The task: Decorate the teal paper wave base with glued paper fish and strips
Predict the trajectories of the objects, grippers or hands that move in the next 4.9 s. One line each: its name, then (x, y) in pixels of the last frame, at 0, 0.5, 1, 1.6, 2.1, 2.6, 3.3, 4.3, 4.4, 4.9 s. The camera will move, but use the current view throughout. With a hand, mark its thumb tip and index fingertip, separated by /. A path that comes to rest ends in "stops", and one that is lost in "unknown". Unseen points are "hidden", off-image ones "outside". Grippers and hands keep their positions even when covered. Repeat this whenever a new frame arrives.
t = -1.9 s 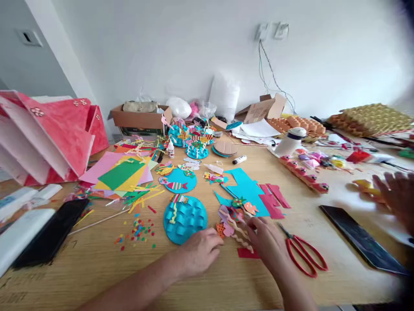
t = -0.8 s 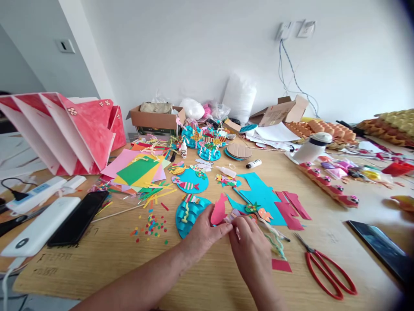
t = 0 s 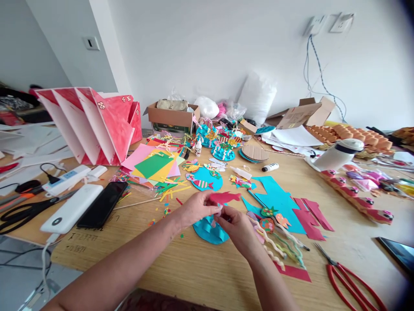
red paper fish on a pipe cleaner: (223, 199) (234, 195) (257, 186) (245, 194) stops
white squeeze glue bottle: (243, 173) (243, 173) (243, 173) (243, 173) (239, 171) (225, 191) (235, 196) (229, 204) (230, 204) (233, 205)
left hand: (220, 209)/(222, 203) (196, 214)/(199, 215) (197, 211)/(201, 215) (195, 208)/(201, 210) (193, 207)/(201, 209) (218, 194)/(217, 185) (203, 202)/(201, 205) (205, 206)/(201, 204) (205, 205)/(202, 204) (205, 204)/(205, 197)
right hand: (216, 215)/(215, 221) (224, 214)/(224, 219) (253, 206)/(252, 207) (266, 198)/(267, 201) (240, 173)/(242, 172) (226, 203)/(221, 194) (242, 203)/(239, 199) (234, 207)/(232, 205) stops

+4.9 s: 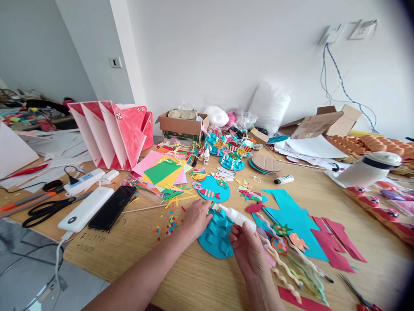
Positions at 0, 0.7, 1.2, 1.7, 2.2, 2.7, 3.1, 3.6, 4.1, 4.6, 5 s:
white squeeze glue bottle: (239, 219) (241, 218) (243, 218) (248, 220) (222, 215) (205, 212) (200, 211) (200, 211) (202, 213) (203, 213) (207, 212)
striped paper fish on a yellow pipe cleaner: (215, 207) (215, 205) (214, 207) (211, 198) (178, 194) (166, 223) (192, 253) stops
left hand: (210, 215)/(211, 208) (210, 209)/(211, 212) (211, 216)/(207, 215) (203, 206)/(203, 209) (184, 210)/(184, 204) (181, 231)/(182, 232) (190, 242)/(201, 239) (190, 240)/(202, 228) (193, 237)/(200, 230) stops
right hand: (244, 222)/(242, 220) (246, 222)/(244, 221) (248, 221)/(246, 223) (252, 223)/(251, 224) (218, 216)/(221, 213) (204, 215)/(205, 214) (200, 213)/(203, 217) (199, 214)/(202, 215) (201, 215)/(203, 218) (202, 215)/(205, 218) (204, 214)/(207, 217)

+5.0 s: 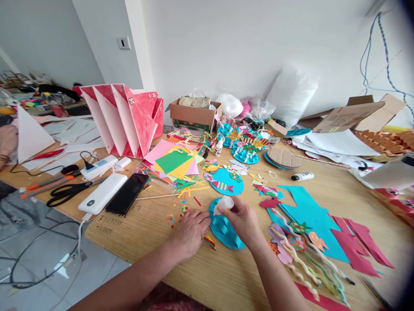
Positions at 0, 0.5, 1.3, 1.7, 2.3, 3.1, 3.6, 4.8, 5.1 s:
white squeeze glue bottle: (224, 205) (216, 207) (221, 205) (218, 207) (217, 206) (215, 206) (215, 205) (222, 203) (221, 204)
right hand: (220, 207)/(223, 209) (215, 207)/(217, 211) (217, 206)/(221, 210) (215, 206)/(219, 211) (216, 205)/(219, 211) (216, 206)/(218, 211) (213, 203)/(218, 210) (216, 204)/(214, 201) (216, 209)/(214, 205)

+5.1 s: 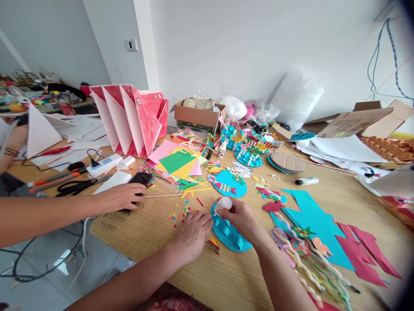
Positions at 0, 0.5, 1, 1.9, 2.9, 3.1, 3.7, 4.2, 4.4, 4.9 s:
white squeeze glue bottle: (224, 206) (223, 204) (221, 205) (221, 206) (222, 207) (218, 206) (226, 207) (245, 219) (245, 221) (241, 216)
left hand: (209, 230)/(214, 225) (209, 230)/(215, 224) (209, 229)/(215, 223) (210, 231)/(215, 225) (210, 231)/(215, 225) (209, 231)/(214, 225) (209, 230)/(215, 225) (205, 231)/(215, 227) (215, 244)/(223, 242) (220, 250)/(226, 246)
right hand: (219, 210)/(217, 206) (219, 208)/(219, 208) (219, 207)/(218, 206) (218, 208)/(217, 210) (219, 207)/(219, 211) (217, 206)/(217, 210) (222, 208)/(222, 210) (238, 219)/(237, 218) (239, 221)/(238, 221) (234, 217)/(233, 216)

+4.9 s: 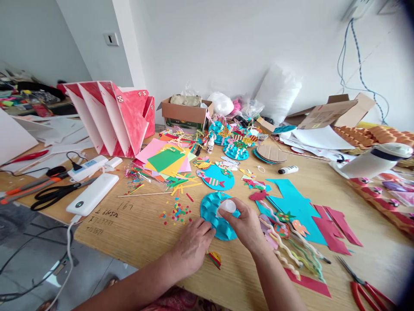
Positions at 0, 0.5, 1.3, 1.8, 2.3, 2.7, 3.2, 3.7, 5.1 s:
white squeeze glue bottle: (227, 207) (219, 206) (218, 206) (234, 210) (243, 219) (244, 222) (245, 221) (244, 222) (262, 220)
right hand: (221, 209)/(220, 208) (215, 206)/(216, 210) (216, 208)/(217, 212) (228, 211)/(228, 212) (234, 219)/(234, 220) (235, 222)/(236, 224) (235, 221)/(236, 223) (235, 222)/(237, 225) (257, 218)/(258, 210)

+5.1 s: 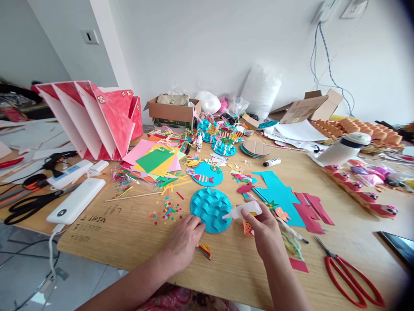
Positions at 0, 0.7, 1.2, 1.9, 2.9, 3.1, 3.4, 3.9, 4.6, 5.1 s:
white squeeze glue bottle: (245, 210) (260, 166) (243, 163) stops
striped paper fish on a yellow pipe cleaner: (204, 251) (180, 202) (184, 184) (198, 186) (196, 195) (196, 195) (196, 195) (197, 194) stops
left hand: (197, 235)/(207, 229) (195, 202)/(202, 207) (195, 186)/(200, 188) (204, 197)/(208, 192) (191, 213)/(194, 210) (191, 213)/(195, 209) (191, 214)/(196, 209) (189, 212)/(196, 208) stops
right hand: (242, 209)/(244, 201) (263, 172)/(268, 171) (245, 167)/(249, 168) (199, 190)/(195, 190) (197, 194)/(196, 197) (197, 195)/(196, 198) (197, 195)/(196, 199) (197, 194)/(196, 197) (202, 202)/(199, 200) (204, 204)/(204, 203)

